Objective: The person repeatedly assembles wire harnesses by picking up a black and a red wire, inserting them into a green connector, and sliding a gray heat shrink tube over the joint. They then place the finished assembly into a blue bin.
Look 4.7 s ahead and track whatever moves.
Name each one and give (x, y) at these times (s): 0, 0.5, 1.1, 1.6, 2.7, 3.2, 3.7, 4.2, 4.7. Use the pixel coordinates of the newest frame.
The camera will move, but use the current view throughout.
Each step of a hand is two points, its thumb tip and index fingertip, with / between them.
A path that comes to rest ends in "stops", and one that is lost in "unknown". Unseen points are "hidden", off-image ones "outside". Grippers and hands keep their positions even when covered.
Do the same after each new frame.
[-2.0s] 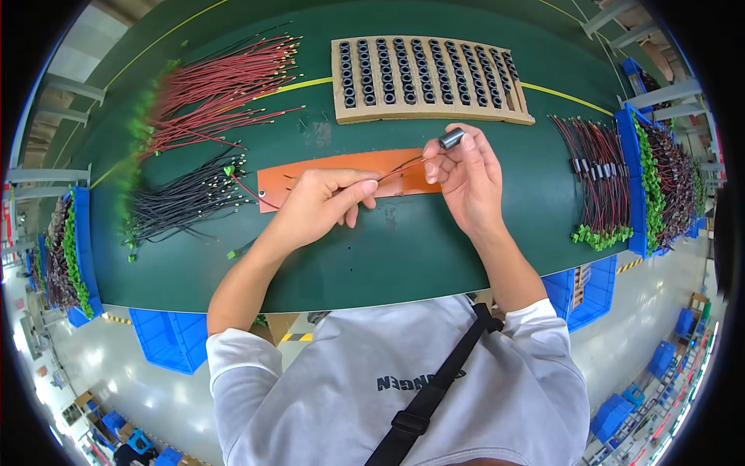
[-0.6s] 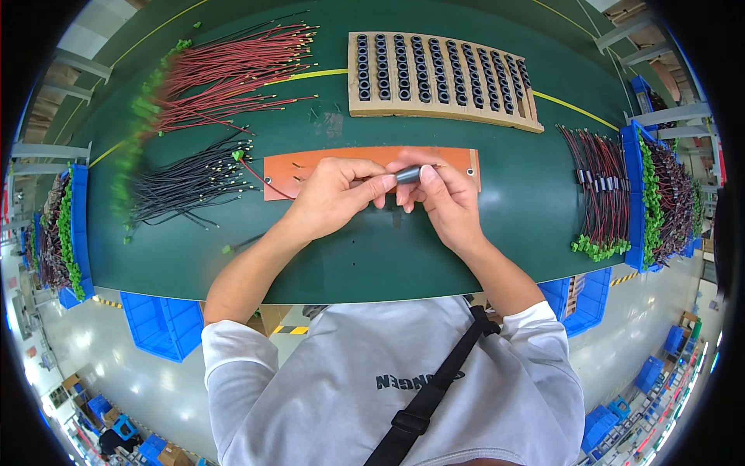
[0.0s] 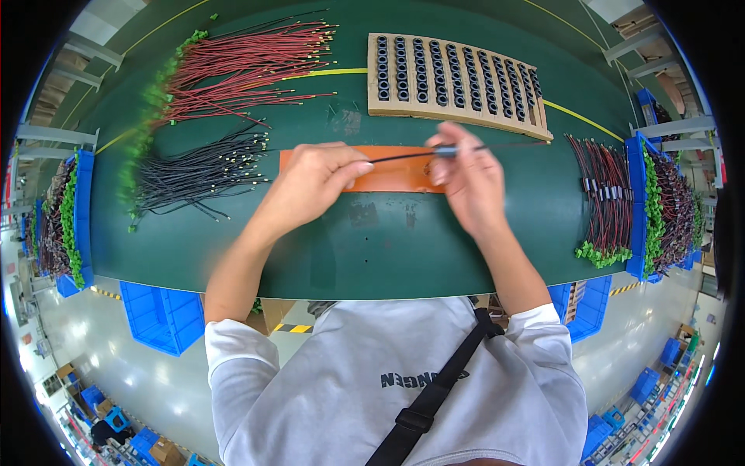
dark gray ferrite tube: (445, 151) (370, 173) (360, 170) (351, 161) (354, 162) (355, 166) (356, 160) (350, 167) (355, 171)
red and black wire pair with green connectors: (390, 158) (402, 165) (405, 163) (406, 152) (402, 153) (400, 153) (388, 151) (317, 129) (300, 142)
left hand: (365, 168)/(364, 169) (347, 188)/(353, 169) (299, 164)/(308, 154) (300, 161)/(304, 152) (310, 180)/(308, 168) (307, 179)/(306, 170) (314, 180)/(308, 148) (320, 166)/(340, 136) (222, 128)/(233, 105)
right hand: (465, 143)/(439, 130) (390, 157)/(365, 152) (377, 158)/(353, 158) (365, 152)/(347, 151) (365, 149)/(349, 154) (364, 150)/(349, 158) (352, 166)/(339, 152) (340, 175)/(341, 171) (343, 177)/(345, 175)

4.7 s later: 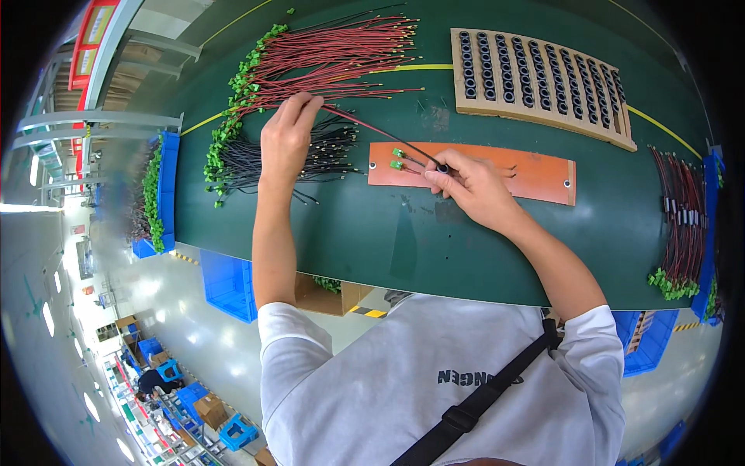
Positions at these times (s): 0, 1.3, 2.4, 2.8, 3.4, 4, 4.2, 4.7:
dark gray ferrite tube: (443, 168) (442, 163) (444, 158) (436, 161) (450, 161) (461, 162) stops
red and black wire pair with green connectors: (390, 136) (423, 114) (428, 114) (424, 120) (467, 159) (497, 163) stops
left hand: (312, 119)/(321, 98) (419, 177)/(412, 171) (424, 175)/(424, 171) (428, 171)/(426, 166) (454, 174)/(449, 155) (487, 167)/(487, 164) stops
right hand: (431, 173)/(433, 171) (437, 142)/(441, 151) (442, 141)/(441, 146) (441, 150)/(439, 143) (526, 138)/(517, 135) (526, 155)/(525, 142) (523, 160)/(519, 159) (523, 157)/(517, 165)

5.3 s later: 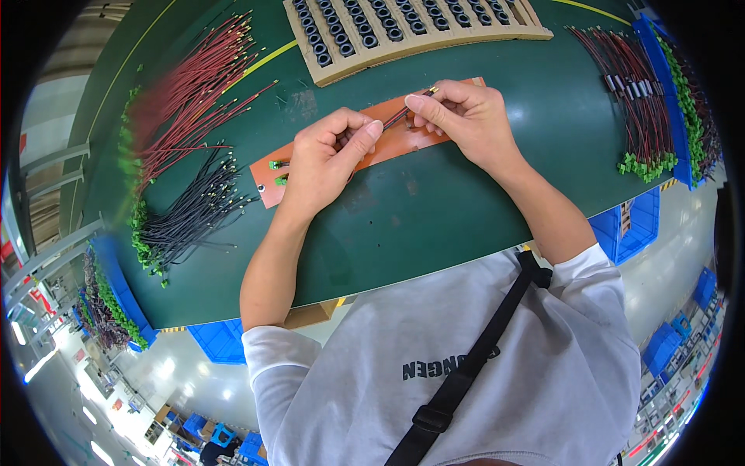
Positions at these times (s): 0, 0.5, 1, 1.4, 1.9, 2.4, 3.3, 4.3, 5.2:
dark gray ferrite tube: (345, 139) (347, 151) (349, 145) (380, 130) (392, 126) hidden hidden (380, 142) (390, 142)
red and black wire pair with green connectors: (385, 123) (365, 142) (364, 140) (385, 129) (392, 127) (452, 105) (455, 100) (397, 138) (405, 133)
left hand: (376, 127)/(375, 134) (333, 158)/(327, 151) (344, 154)/(338, 150) (374, 138)/(363, 106) (392, 133)/(377, 104) (446, 111)/(441, 117) (453, 106)/(447, 116) (387, 153)/(391, 126) (392, 151)/(398, 137)
right hand: (409, 103)/(413, 113) (424, 112)/(440, 117) (424, 114)/(437, 116) (444, 108)/(459, 111) (460, 96)/(475, 105) (463, 100)/(476, 111) (456, 89)/(474, 102) (458, 112)/(488, 110) (451, 84)/(470, 96)

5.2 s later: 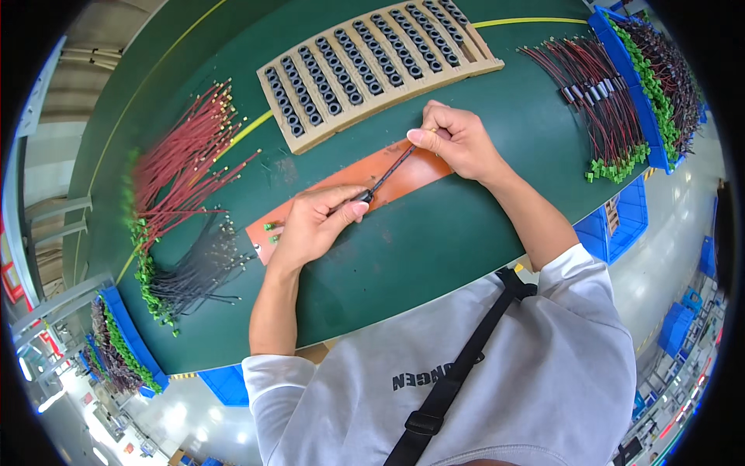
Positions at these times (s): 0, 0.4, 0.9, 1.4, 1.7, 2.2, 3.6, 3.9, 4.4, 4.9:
dark gray ferrite tube: (363, 198) (350, 192) (330, 216) (350, 210) (596, 70) (627, 87) hidden hidden hidden hidden
red and black wire pair with green connectors: (375, 189) (362, 184) (345, 212) (357, 186) (597, 68) (624, 88) hidden hidden hidden hidden
left hand: (365, 206)/(369, 192) (353, 201)/(356, 184) (331, 218)/(324, 208) (358, 227)/(355, 215) (399, 247)/(401, 231) (412, 243)/(416, 233) (188, 213)/(188, 201) (177, 271)/(175, 262) (199, 274)/(193, 264) (179, 269)/(173, 264)
right hand: (410, 138)/(430, 144) (414, 134)/(414, 124) (358, 217)/(343, 212) (376, 218)/(353, 210) (606, 82)/(571, 84) (622, 84)/(623, 78) (469, 13)/(475, 12) (466, 15)/(472, 14) (465, 15)/(472, 15) (466, 10)/(473, 10)

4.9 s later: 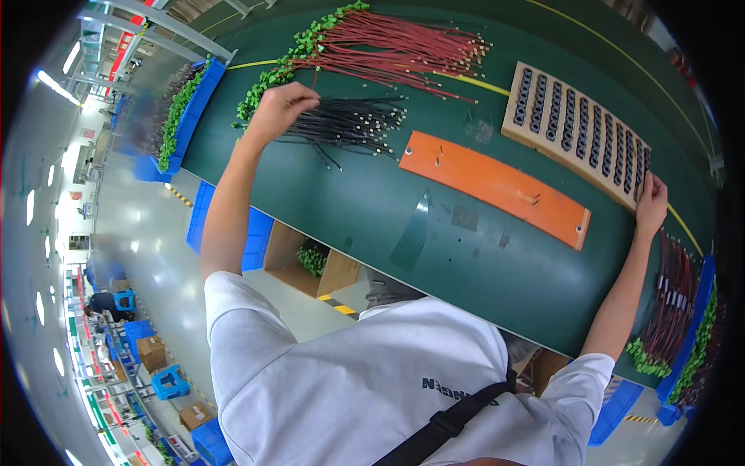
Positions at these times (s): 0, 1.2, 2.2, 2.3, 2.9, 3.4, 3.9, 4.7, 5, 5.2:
dark gray ferrite tube: (646, 175) (616, 200) (564, 202) (563, 201) (553, 204) (544, 207) (523, 185) (501, 177) stops
red and black wire pair with green connectors: (313, 93) (528, 206) (488, 200) (487, 197) (499, 203) (555, 206) (556, 199) (528, 187) stops
left hand: (313, 102)/(314, 95) (522, 207)/(521, 208) (519, 206)/(521, 218) (518, 204)/(520, 216) (507, 210)/(521, 165) (488, 187)/(495, 177) (441, 180)/(456, 153) (425, 142)/(433, 137) (427, 142)/(434, 140) (429, 147)/(434, 142)
right hand: (649, 171)/(651, 176) (629, 204)/(613, 185) (575, 207)/(571, 193) (573, 206)/(569, 192) (532, 213)/(511, 195) (568, 199)/(537, 194) (541, 177)/(510, 174) (517, 167)/(491, 167) stops

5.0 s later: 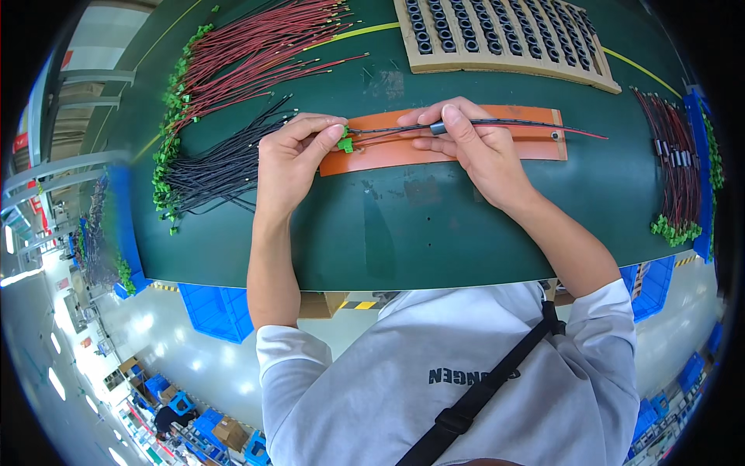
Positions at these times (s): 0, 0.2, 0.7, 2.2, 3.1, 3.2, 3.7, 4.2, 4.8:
dark gray ferrite tube: (439, 128) (436, 130) (438, 128) (424, 145) (421, 134) (421, 134) (420, 129) (411, 134) (444, 134)
red and black wire pair with green connectors: (475, 122) (474, 124) (474, 122) (368, 122) (389, 66) (388, 66) (397, 77) (383, 89) (466, 127)
left hand: (337, 130)/(343, 123) (343, 134)/(345, 124) (340, 152)/(338, 138) (313, 127)/(324, 98) (386, 136)/(374, 128) (385, 133)/(373, 127) (394, 147)/(382, 140) (407, 154)/(399, 142) (441, 141)/(440, 122)
right hand: (450, 107)/(419, 120) (449, 109)/(420, 123) (450, 107)/(421, 121) (407, 150)/(412, 143) (418, 110)/(416, 124) (417, 111)/(415, 124) (425, 106)/(416, 119) (424, 120)/(416, 120) (531, 113)/(521, 111)

